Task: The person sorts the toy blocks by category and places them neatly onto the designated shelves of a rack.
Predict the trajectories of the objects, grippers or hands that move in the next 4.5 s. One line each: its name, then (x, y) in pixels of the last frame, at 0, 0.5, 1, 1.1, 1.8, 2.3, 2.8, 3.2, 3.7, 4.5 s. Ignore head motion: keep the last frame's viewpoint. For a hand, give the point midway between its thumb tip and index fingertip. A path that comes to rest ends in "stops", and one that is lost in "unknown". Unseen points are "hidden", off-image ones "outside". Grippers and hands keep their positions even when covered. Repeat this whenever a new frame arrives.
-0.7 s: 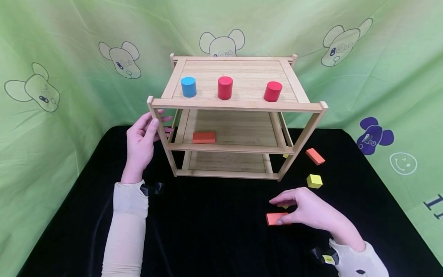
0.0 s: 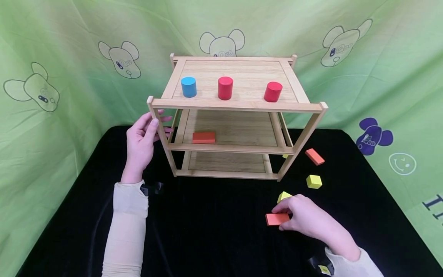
orange rectangular block: (278, 219) (276, 218) (274, 212) (272, 209) (268, 194) (265, 184) (263, 178) (261, 174) (257, 164) (247, 153)
right hand: (286, 222) (285, 221) (283, 214) (283, 211) (278, 195) (276, 185) (274, 180) (271, 175) (268, 166) (258, 156)

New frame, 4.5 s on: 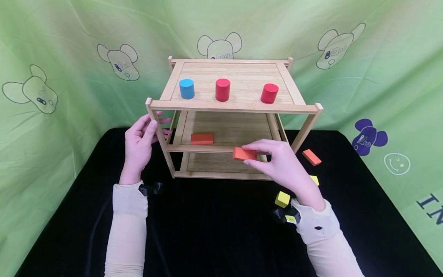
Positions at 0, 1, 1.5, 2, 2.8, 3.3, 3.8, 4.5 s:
orange rectangular block: (245, 154) (238, 145) (235, 139) (232, 140) stops
right hand: (256, 156) (248, 146) (245, 140) (241, 140) (242, 140) (241, 139) (244, 143) (252, 148)

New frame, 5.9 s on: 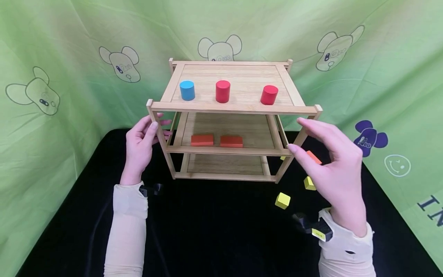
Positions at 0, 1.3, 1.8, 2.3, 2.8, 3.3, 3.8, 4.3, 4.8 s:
right hand: (306, 134) (358, 126) (350, 130) (344, 134) (337, 143) (333, 152) (330, 157) stops

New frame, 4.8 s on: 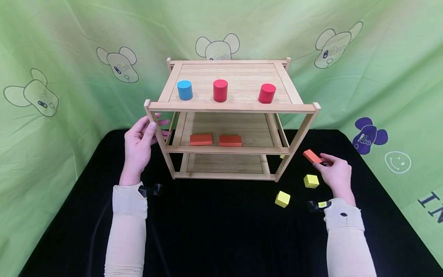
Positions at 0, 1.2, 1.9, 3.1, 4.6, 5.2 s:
orange rectangular block: (312, 157) (318, 155) (322, 147) (331, 133) (346, 123) (353, 120)
right hand: (329, 158) (334, 158) (339, 151) (347, 139) (364, 131) (372, 130)

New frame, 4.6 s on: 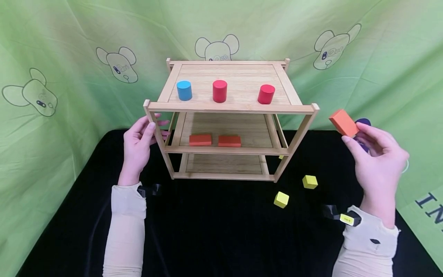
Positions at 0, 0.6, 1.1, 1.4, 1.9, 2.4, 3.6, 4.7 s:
orange rectangular block: (344, 124) (351, 121) (352, 122) (351, 122) (346, 125) (335, 128) (302, 133) (274, 140)
right hand: (362, 132) (371, 131) (372, 133) (372, 133) (369, 135) (359, 138) (325, 140) (295, 145)

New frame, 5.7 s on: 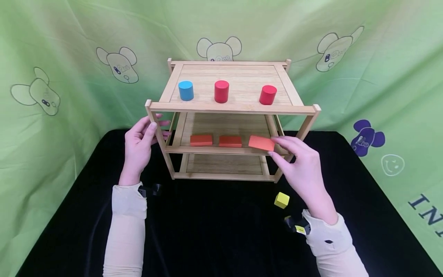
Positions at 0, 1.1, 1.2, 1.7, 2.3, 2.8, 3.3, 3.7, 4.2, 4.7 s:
right hand: (283, 145) (280, 143) (280, 143) (280, 140) (279, 143) (291, 145) (302, 150) (301, 161) (297, 175) (295, 188)

